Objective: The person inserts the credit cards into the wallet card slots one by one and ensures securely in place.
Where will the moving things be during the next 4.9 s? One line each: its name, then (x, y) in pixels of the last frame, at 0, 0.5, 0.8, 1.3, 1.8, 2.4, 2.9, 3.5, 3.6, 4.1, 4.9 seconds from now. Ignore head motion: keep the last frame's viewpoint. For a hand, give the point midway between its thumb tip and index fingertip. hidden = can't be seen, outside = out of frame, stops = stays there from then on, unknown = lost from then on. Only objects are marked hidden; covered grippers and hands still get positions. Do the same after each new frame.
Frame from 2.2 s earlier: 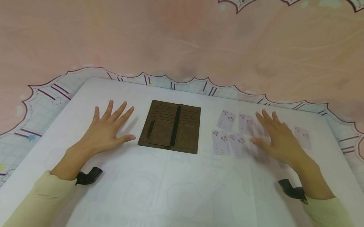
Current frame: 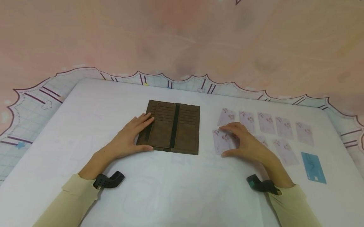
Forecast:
pale pink floral card: (222, 142) (223, 142) (224, 141) (224, 140) (218, 129) (190, 111) (175, 107) (172, 106) (171, 107) (169, 109) (168, 111)
right hand: (216, 142) (217, 141) (217, 140) (218, 135) (215, 121) (191, 103) (177, 99) (176, 100) (175, 101) (173, 104) (171, 106)

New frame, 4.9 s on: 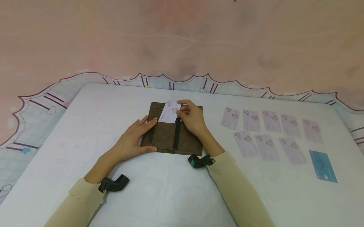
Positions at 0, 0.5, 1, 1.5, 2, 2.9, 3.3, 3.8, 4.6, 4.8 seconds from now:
pale pink floral card: (169, 112) (169, 113) (168, 114) (167, 115) (166, 117) (166, 121) stops
right hand: (173, 107) (172, 108) (170, 108) (169, 110) (168, 111) (168, 115) (168, 116) (167, 118) stops

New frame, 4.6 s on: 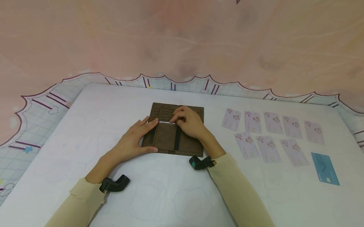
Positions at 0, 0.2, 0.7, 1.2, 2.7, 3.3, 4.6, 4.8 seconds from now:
right hand: (170, 121) (170, 122) (170, 121) (171, 120) (219, 107) (227, 115) stops

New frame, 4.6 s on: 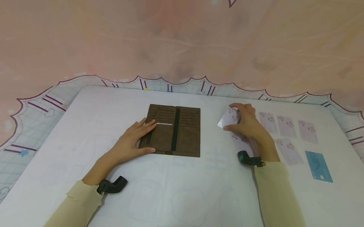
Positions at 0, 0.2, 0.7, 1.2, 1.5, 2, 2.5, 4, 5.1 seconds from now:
pale pink floral card: (229, 118) (228, 117) (226, 116) (213, 106) (200, 103) (183, 102) (174, 106) (167, 110) (166, 113)
right hand: (223, 117) (222, 116) (223, 110) (211, 101) (199, 98) (184, 97) (175, 101) (170, 106) (168, 109)

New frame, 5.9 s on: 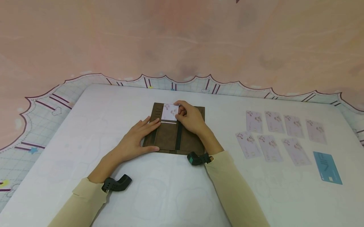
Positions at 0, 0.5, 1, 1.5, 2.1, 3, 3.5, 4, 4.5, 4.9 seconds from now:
right hand: (172, 110) (171, 111) (171, 112) (171, 113) (171, 114) (171, 117) (172, 117) (172, 117) (172, 116) (177, 112)

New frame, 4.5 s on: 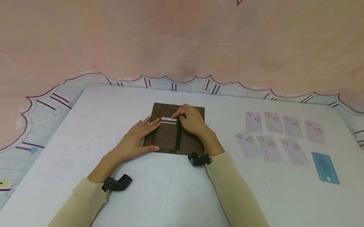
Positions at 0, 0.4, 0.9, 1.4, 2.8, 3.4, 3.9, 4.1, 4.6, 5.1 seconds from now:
pale pink floral card: (247, 146) (247, 146) (247, 146) (247, 146) (247, 146) (247, 145) (248, 141) (248, 141) (240, 125) (223, 113)
right hand: (172, 117) (178, 113) (223, 124) (240, 138) (238, 145) (240, 146) (240, 137) (241, 133) (237, 116) (224, 104)

